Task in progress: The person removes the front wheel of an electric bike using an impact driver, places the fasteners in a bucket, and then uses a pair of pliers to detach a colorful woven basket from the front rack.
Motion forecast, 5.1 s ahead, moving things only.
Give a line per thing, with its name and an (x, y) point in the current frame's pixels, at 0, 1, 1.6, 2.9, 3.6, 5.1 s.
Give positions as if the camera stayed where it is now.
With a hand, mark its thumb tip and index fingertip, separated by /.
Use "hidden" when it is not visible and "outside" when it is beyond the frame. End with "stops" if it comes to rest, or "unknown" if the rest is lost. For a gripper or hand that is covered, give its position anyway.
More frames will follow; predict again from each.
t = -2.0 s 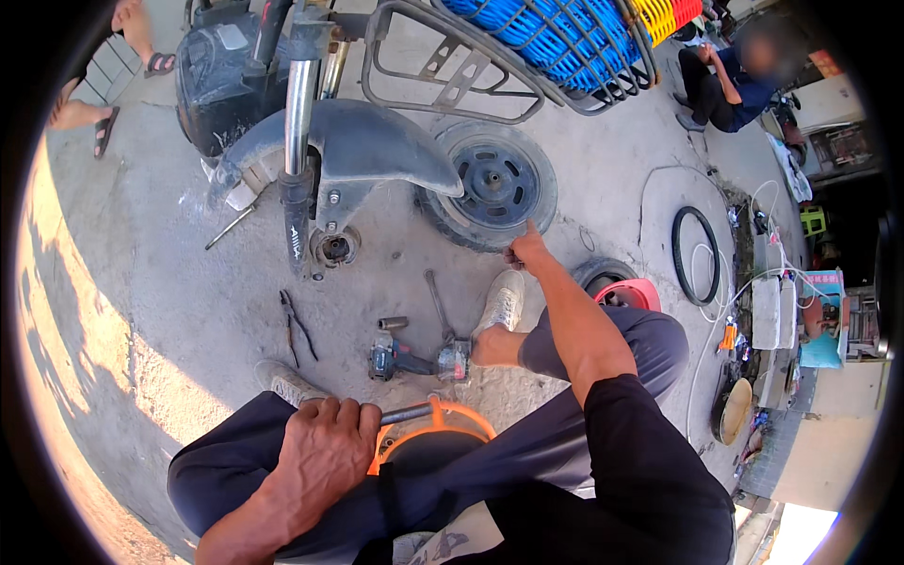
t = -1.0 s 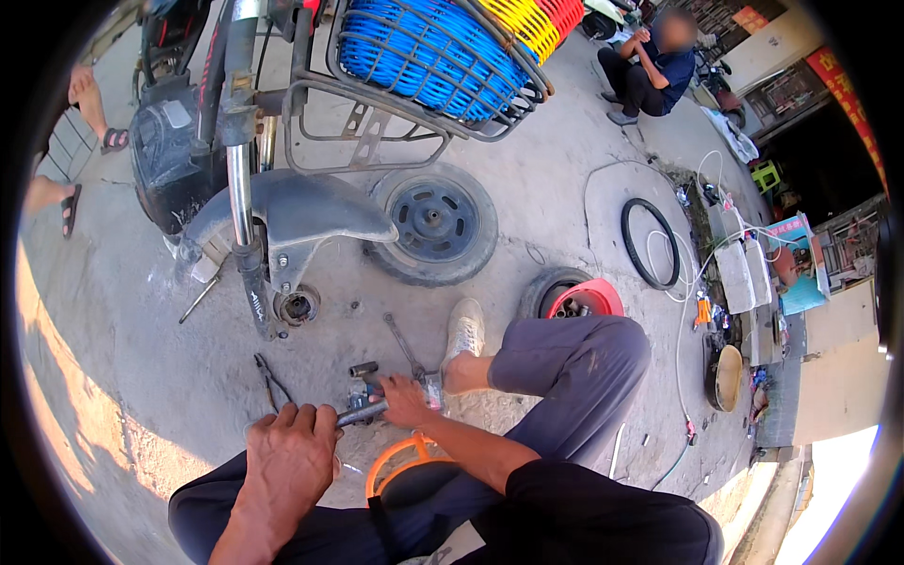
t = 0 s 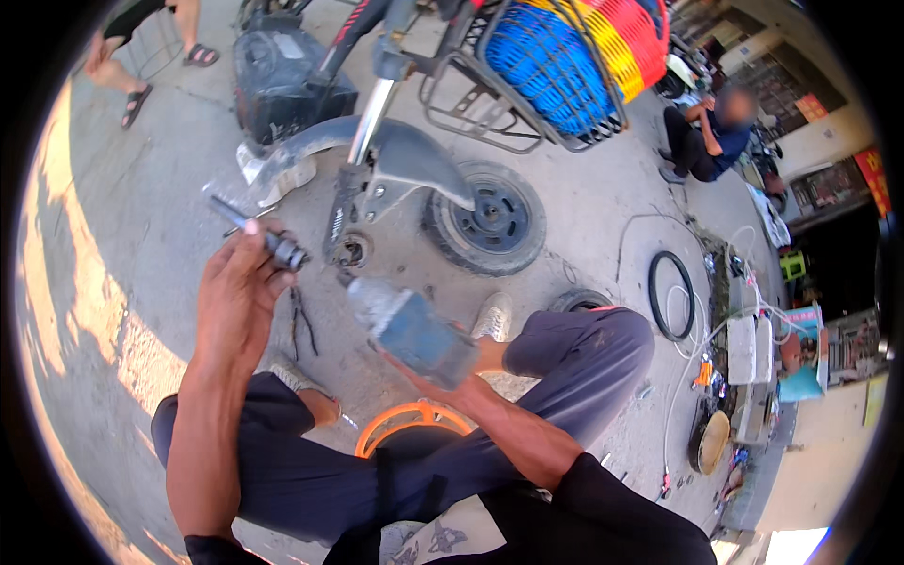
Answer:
cordless impact driver: (412, 333) (441, 352) (445, 323) (403, 305) (406, 292) (416, 317)
long metal socket bit: (257, 233) (376, 258) (383, 251) (396, 224) (396, 216) (390, 244)
left hand: (252, 221)/(281, 228) (391, 260)/(390, 280) (407, 254)/(405, 268) (388, 232)/(368, 221) (389, 227)/(380, 211) (364, 225)/(378, 222)
right hand: (387, 342)/(378, 323) (422, 361)/(423, 343) (419, 342)/(421, 332) (417, 328)/(425, 310) (417, 320)/(433, 301) (420, 338)/(426, 322)

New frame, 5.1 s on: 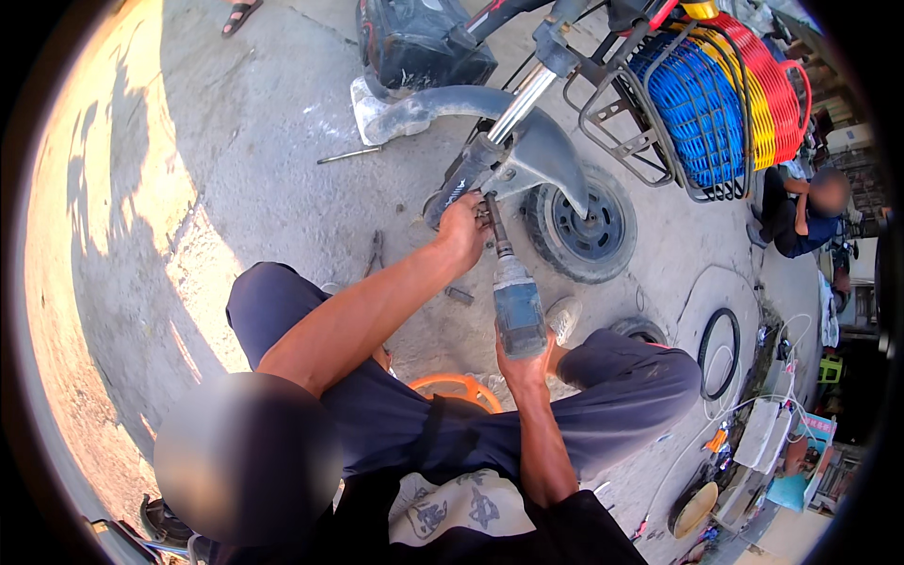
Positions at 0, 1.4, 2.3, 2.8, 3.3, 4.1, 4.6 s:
cordless impact driver: (518, 311) (507, 316) (648, 324) (606, 295) (607, 298) (608, 306) (592, 291)
long metal socket bit: (497, 225) (493, 226) (583, 234) (557, 243) (557, 241) (550, 249) (562, 237)
left hand: (474, 196)/(488, 198) (472, 193)/(489, 198) (472, 193)/(486, 193) (471, 200)/(480, 198) (468, 208)/(475, 207) (386, 250)/(390, 247) (438, 272)/(423, 270)
right hand: (500, 323)/(510, 310) (498, 322)/(516, 306) (609, 336)/(614, 323) (583, 312)/(589, 314) (585, 316)/(588, 309) (583, 324)/(588, 317) (570, 312)/(575, 313)

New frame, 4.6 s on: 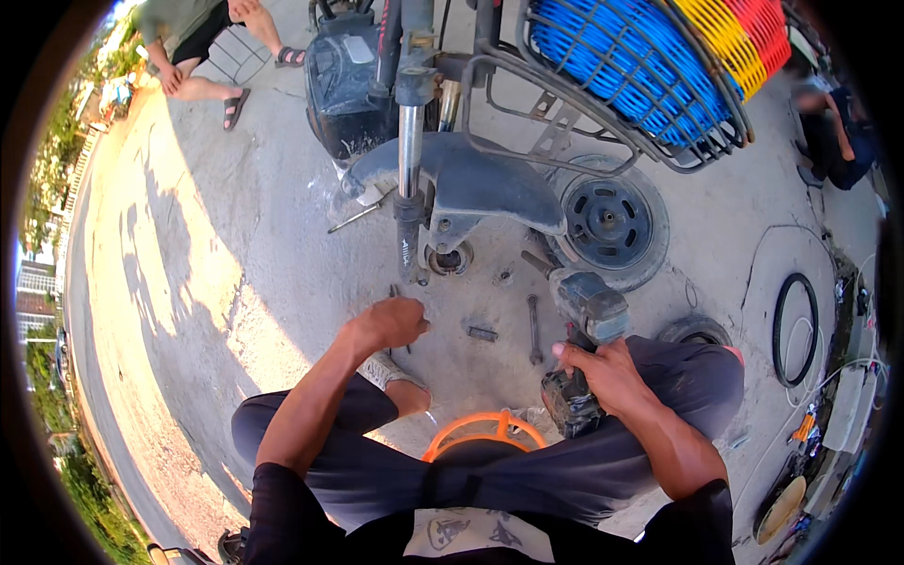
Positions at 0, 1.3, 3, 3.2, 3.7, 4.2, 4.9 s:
cordless impact driver: (586, 318) (603, 327) (563, 307) (564, 309) (572, 320) (555, 317) (550, 321)
long metal socket bit: (538, 264) (550, 272) (481, 245) (482, 243) (494, 255) (478, 263) (476, 262)
dark gray front fender: (473, 181) (391, 210) (373, 217) stops
red, yellow and blue woven basket: (657, 64) (224, 52) (180, 124) stops
bike steering fork with metal front rack: (548, 116) (375, 159) (345, 162) (343, 161) (350, 157) (345, 156) (352, 169)
left hand: (429, 323)/(418, 322) (269, 215)/(272, 199) (243, 195)/(250, 168) (240, 194)/(248, 170) (246, 188)/(253, 165) (237, 193)/(254, 179) (241, 192)/(253, 170)
right hand: (559, 348)/(570, 346) (571, 340)/(577, 330) (525, 328)/(530, 326) (525, 328)/(531, 327) (534, 336)/(529, 330) (524, 336)/(520, 334) (517, 335)/(520, 338)

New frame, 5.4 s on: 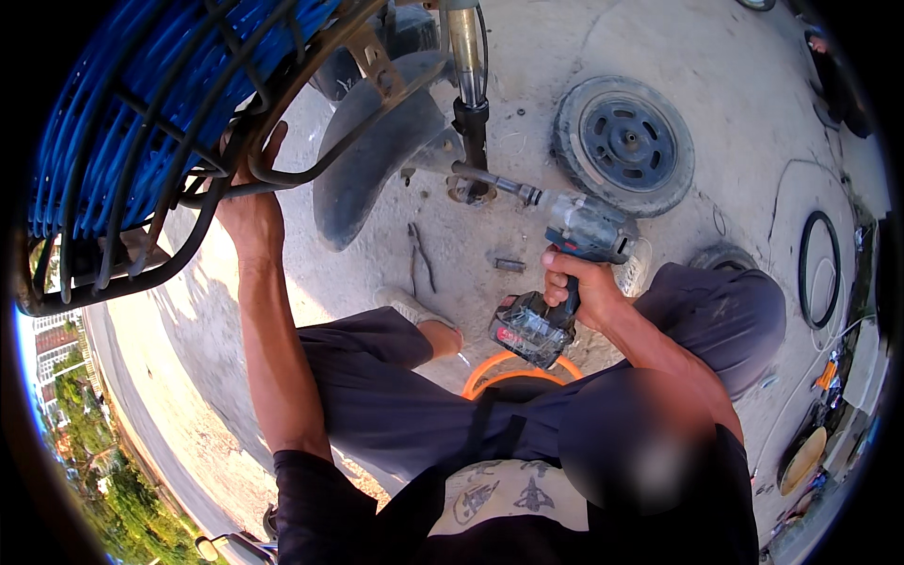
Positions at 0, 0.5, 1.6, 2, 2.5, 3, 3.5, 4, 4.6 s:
cordless impact driver: (583, 240) (578, 241) (582, 241) (580, 240) (581, 247) (583, 248) (555, 271) (553, 268) (559, 264)
long metal socket bit: (496, 181) (489, 181) (495, 182) (494, 181) (499, 188) (498, 187) (484, 196) stops
dark gray front fender: (376, 145) (384, 132) (396, 135) (374, 148) stops
left hand: (248, 137)/(252, 115) (391, 185)/(315, 124) (419, 208)/(407, 156) (448, 176)/(445, 177) (439, 176)/(437, 177) (445, 178)/(437, 186) (442, 174)/(438, 175) stops
right hand: (547, 260)/(550, 258) (539, 262)/(539, 260) (547, 261)/(542, 255) (552, 254)/(544, 255) (555, 259)/(548, 259) (552, 260)/(544, 261) (521, 280)/(526, 263) (518, 279)/(524, 266) (524, 274)/(524, 278)

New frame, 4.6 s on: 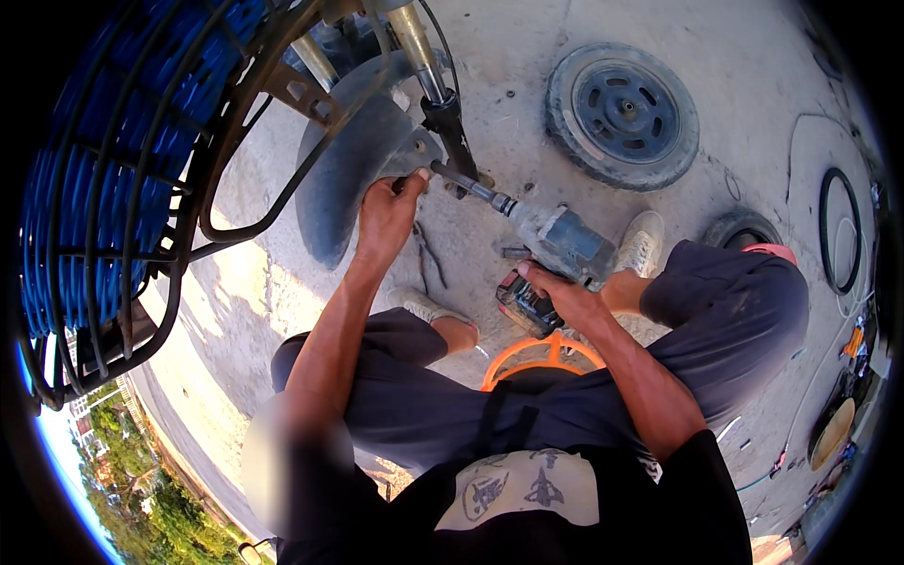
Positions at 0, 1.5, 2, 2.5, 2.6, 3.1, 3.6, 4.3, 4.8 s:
cordless impact driver: (562, 250) (557, 208) (578, 217) (510, 239) stops
long metal socket bit: (472, 185) (555, 165) (570, 173) (543, 180) stops
dark gray front fender: (350, 155) (351, 189) (346, 197) (413, 180) (428, 175) (484, 292) (307, 223) (280, 167) (280, 167)
red, yellow and blue woven basket: (113, 148) (113, 148) (113, 148) hidden hidden outside outside (315, 55) outside
bike steering fork with metal front rack: (282, 113) (282, 113) (282, 113) (470, 8) (460, 7) (444, 17) (451, 23) (375, 58) (417, 50)
left hand: (422, 172)/(423, 180) (392, 230)/(380, 214) (375, 247)/(368, 227) (385, 240)/(388, 235) (395, 241)/(397, 232) (439, 328)/(443, 319) (329, 249)/(328, 241) (442, 238)/(432, 236) (526, 238)/(502, 253)
right hand: (522, 267)/(524, 269) (555, 232)/(567, 214) (569, 219)/(603, 192) (715, 5)/(673, 8) (704, 3)/(673, 9) (700, 11)/(683, 12) (702, 10)/(683, 10) (722, 20)/(700, 15) (713, 15)/(693, 8)

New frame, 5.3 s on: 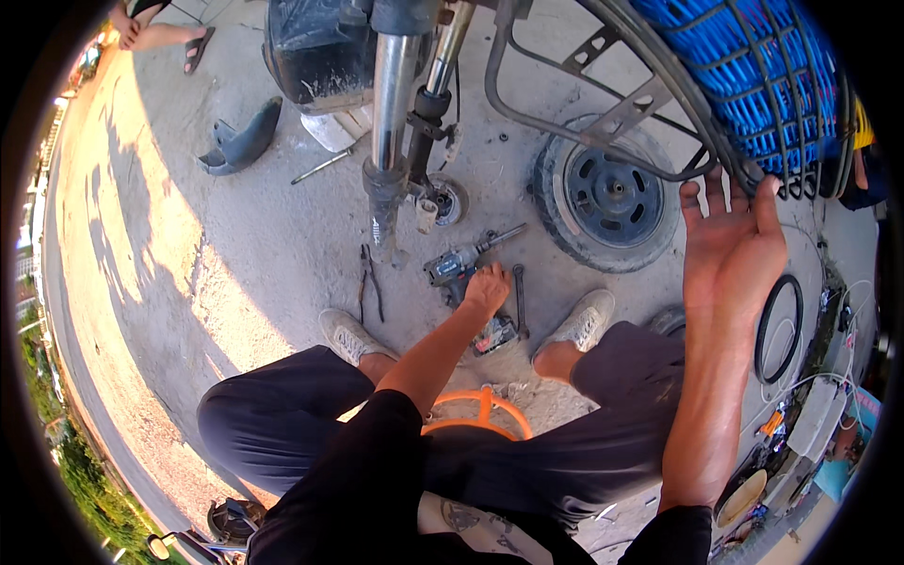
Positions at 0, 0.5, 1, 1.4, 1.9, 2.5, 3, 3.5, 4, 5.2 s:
red, yellow and blue woven basket: (756, 78) (744, 26) (722, 9) outside outside outside outside outside outside (720, 22)
bike steering fork with metal front rack: (600, 96) (597, 80) (577, 88) (572, 92) (489, 135) (320, 138) (302, 163) (232, 172) (211, 165) (542, 119)
left hand: (497, 285)/(497, 280) (438, 257)/(434, 244) (372, 266)/(361, 248) (349, 160)/(337, 137) unknown
right hand: (774, 181)/(748, 154) (761, 171)/(740, 156) (752, 198)/(741, 190) (737, 250)/(750, 228) (426, 463)/(585, 356) (322, 478)/(317, 542) (290, 437)/(203, 478) (237, 449)/(136, 468) (240, 434)/(133, 461) (632, 323)/(707, 306)

